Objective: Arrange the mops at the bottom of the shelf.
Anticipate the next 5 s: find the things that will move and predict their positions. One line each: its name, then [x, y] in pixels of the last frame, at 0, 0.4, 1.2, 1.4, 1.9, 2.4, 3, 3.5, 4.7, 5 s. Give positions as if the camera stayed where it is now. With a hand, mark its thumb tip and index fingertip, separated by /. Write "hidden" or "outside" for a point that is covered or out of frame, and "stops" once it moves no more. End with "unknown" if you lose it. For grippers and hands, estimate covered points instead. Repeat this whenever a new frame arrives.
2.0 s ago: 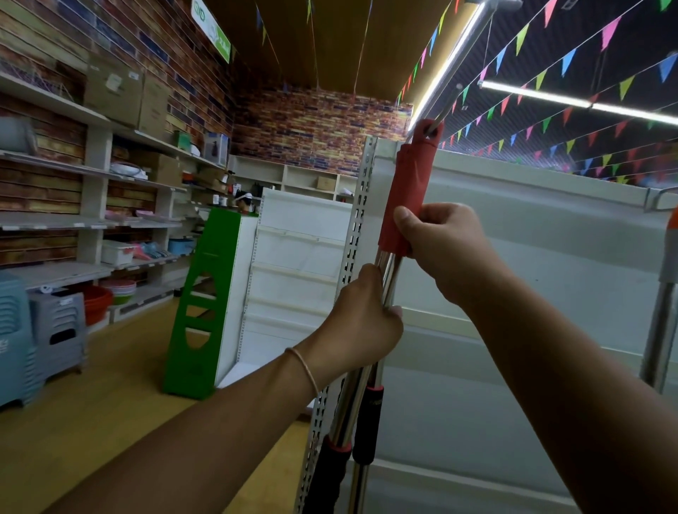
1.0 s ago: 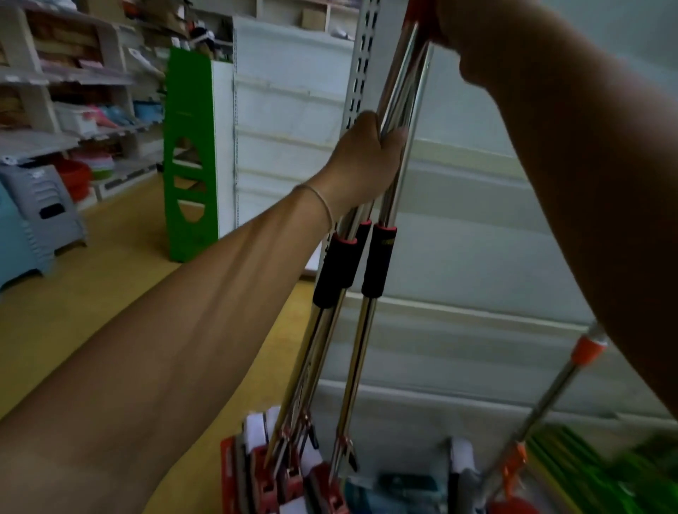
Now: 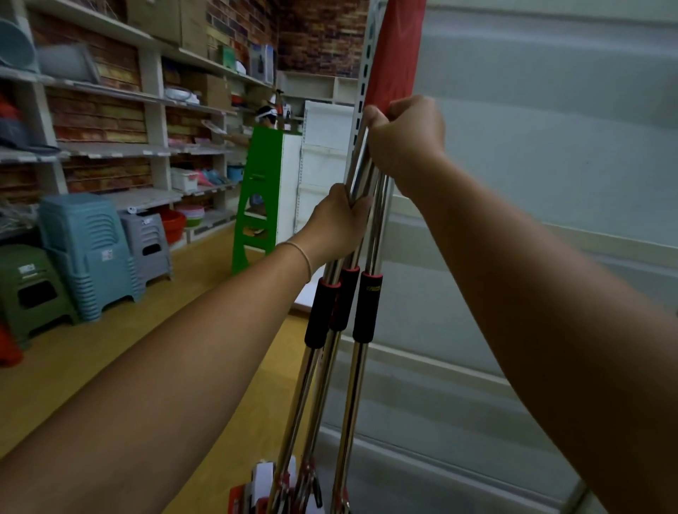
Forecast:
red sponge mop with steel pole and black grip: [321, 318] [307, 310] [295, 384] [295, 384] [295, 384] [298, 397] [318, 365] [326, 386] [301, 429] [261, 431]
red sponge mop with steel pole and black grip: [341, 313] [335, 312] [319, 378] [319, 378] [319, 378] [317, 391] [329, 366] [335, 382] [304, 424] [277, 426]
red sponge mop with steel pole and black grip: [367, 318] [367, 318] [367, 318] [367, 318] [367, 318] [350, 392] [359, 371] [359, 379] [347, 421] [358, 425]
left hand: [371, 192]/[357, 205] [366, 195]/[355, 208] [320, 386]/[296, 345] [304, 423]/[285, 384] [289, 507]/[273, 475] [307, 454]/[298, 428] [319, 444]/[318, 440] [321, 466]/[313, 476] [292, 481]/[296, 492] [262, 495]/[266, 499]
right hand: [363, 105]/[370, 121] [365, 108]/[364, 134] [332, 339]/[360, 314] [339, 391]/[363, 365] [338, 493]/[358, 467] [331, 481]/[335, 451] [338, 485]/[333, 471] [336, 493]/[332, 483] outside/[329, 502] outside/[336, 505]

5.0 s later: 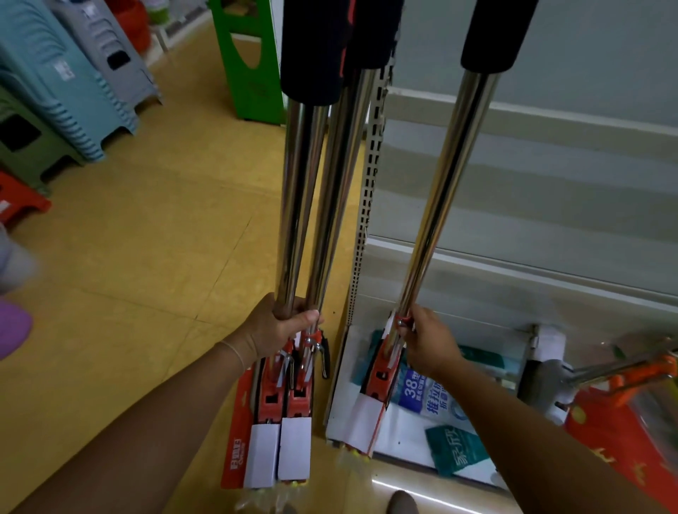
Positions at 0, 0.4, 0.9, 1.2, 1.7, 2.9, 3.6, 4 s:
red sponge mop with steel pole and black grip: [290, 249] [237, 283] [273, 280] [318, 264] [383, 256] [330, 256] [246, 259] [292, 253]
red sponge mop with steel pole and black grip: [323, 238] [301, 259] [309, 260] [335, 252] [374, 247] [399, 251] [417, 232] [412, 214]
red sponge mop with steel pole and black grip: [429, 233] [421, 227] [419, 210] [415, 202] [379, 311] stops
left hand: [315, 314]/[320, 317] [304, 319]/[309, 326] [303, 327]/[302, 335] [318, 327]/[323, 332] [348, 325]/[351, 330] [324, 320]/[301, 333] [301, 334]/[273, 347] [318, 342]/[288, 353]
right hand: [400, 326]/[398, 313] [384, 316]/[390, 308] [373, 292]/[386, 288] [380, 281]/[387, 274] [372, 334]/[365, 299] [365, 369]/[363, 351] [368, 323]/[382, 319] [369, 308]/[381, 305]

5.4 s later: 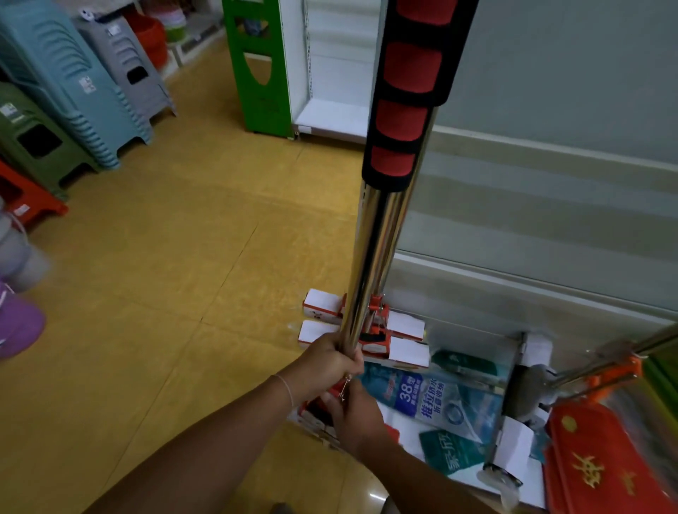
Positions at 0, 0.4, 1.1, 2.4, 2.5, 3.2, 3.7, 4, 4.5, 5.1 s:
red sponge mop with steel pole and black grip: [367, 254] [388, 246] [397, 215] [394, 213] [392, 213] [410, 275] stops
orange and white mop with steel pole: [625, 355] [625, 355] [625, 355] [625, 355] [625, 355] [625, 355] [625, 355] [625, 355] [667, 231] [674, 239]
left hand: [360, 369]/[358, 365] [395, 325]/[389, 322] [399, 275]/[386, 278] [395, 284]/[389, 282] [394, 286]/[390, 279] [468, 309]/[446, 291] outside outside outside outside
right hand: [325, 391]/[334, 384] [358, 373]/[360, 371] [362, 343]/[366, 344] [363, 317]/[382, 293] [368, 316]/[383, 292] [472, 320]/[486, 289] outside outside [654, 375]/[644, 342] [625, 372]/[615, 355]

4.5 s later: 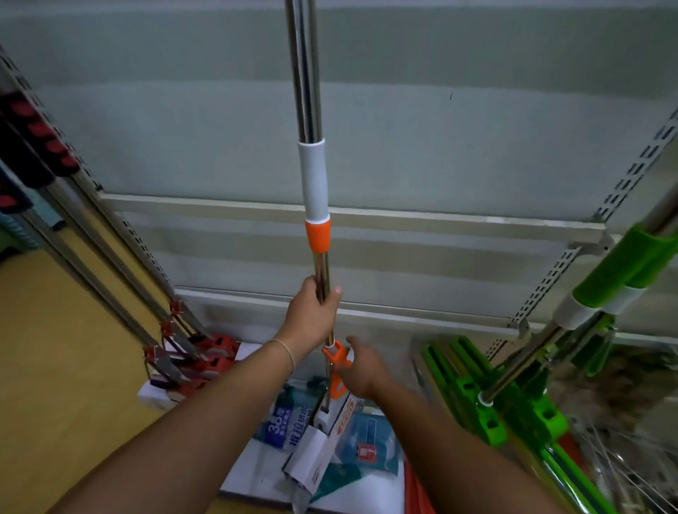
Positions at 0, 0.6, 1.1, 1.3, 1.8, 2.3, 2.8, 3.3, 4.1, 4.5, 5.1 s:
orange and white mop with steel pole: [320, 249] [322, 253] [339, 251] [346, 246] [345, 232] [329, 229] [322, 234] stops
green sponge mop with steel pole: [583, 302] [583, 302] [583, 302] [583, 302] [583, 302] [583, 302] [583, 302] [583, 302] [654, 283] [647, 278] [648, 313]
green sponge mop with steel pole: [604, 318] [604, 318] [604, 318] [604, 318] [604, 318] [604, 318] [604, 318] [604, 318] [618, 245] [606, 244] [596, 250]
left hand: [338, 284]/[332, 290] [332, 282]/[334, 291] [345, 282]/[346, 287] [352, 277]/[351, 280] [351, 262]/[347, 262] [346, 273]/[339, 273] [395, 315]/[389, 317] [526, 302]/[504, 281] [588, 324]/[578, 310] [575, 331]/[561, 316] [556, 362]/[553, 357]
right hand: [331, 361]/[348, 337] [328, 363]/[329, 351] [326, 356]/[343, 349] [331, 347]/[351, 342] [330, 321]/[349, 323] [344, 350]/[367, 342] [427, 368]/[453, 369] [517, 337]/[525, 337] [596, 350]/[601, 302] [582, 340]/[578, 304] [579, 360]/[564, 313]

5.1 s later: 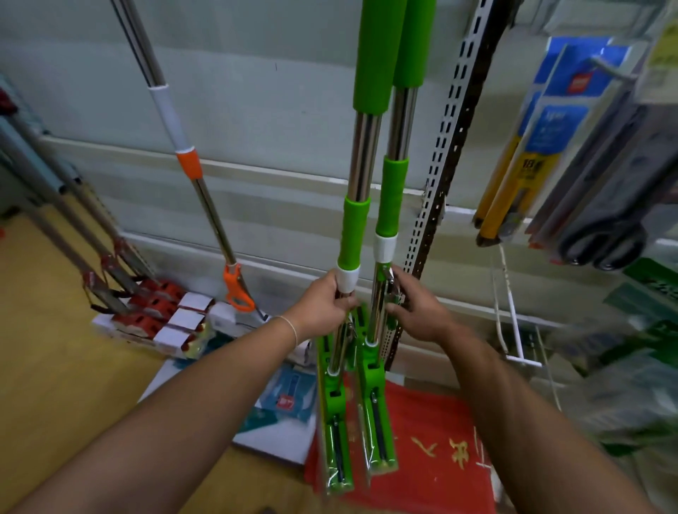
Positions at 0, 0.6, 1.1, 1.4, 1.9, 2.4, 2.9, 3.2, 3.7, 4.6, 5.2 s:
green sponge mop with steel pole: [353, 238] [325, 243] [330, 242] [326, 245] [312, 246] [307, 244] [323, 243] [328, 244] [330, 249] [336, 260] [370, 250]
green sponge mop with steel pole: [391, 207] [390, 215] [393, 212] [383, 213] [380, 214] [404, 210] [405, 192] [391, 185] stops
left hand: [354, 298]/[350, 293] [320, 305]/[321, 302] [323, 307]/[325, 300] [320, 310]/[320, 305] [295, 315]/[297, 311] [287, 310]/[289, 303] [309, 307]/[308, 302] [318, 306]/[317, 300] [329, 317]/[327, 314] [330, 340]/[338, 331] [381, 309]/[378, 289]
right hand: [386, 303]/[384, 265] [383, 320]/[383, 287] [386, 320]/[386, 283] [375, 321]/[380, 289] [362, 329]/[378, 306] [373, 317]/[398, 309] [368, 280]/[399, 289] [380, 277]/[390, 279] [370, 314]/[372, 307] [317, 406]/[328, 361] [333, 371]/[352, 357]

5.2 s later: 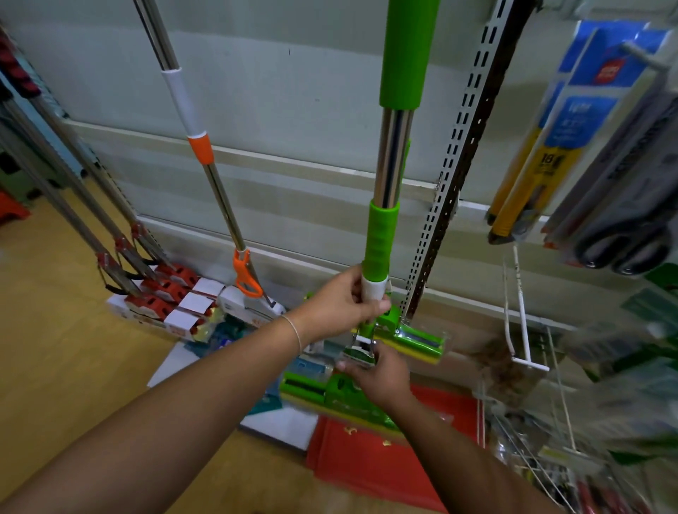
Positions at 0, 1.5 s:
green sponge mop with steel pole: [379, 244] [411, 199]
left hand: [387, 304]/[385, 284] [409, 224]/[401, 218]
right hand: [337, 362]/[357, 349] [356, 296]/[377, 296]

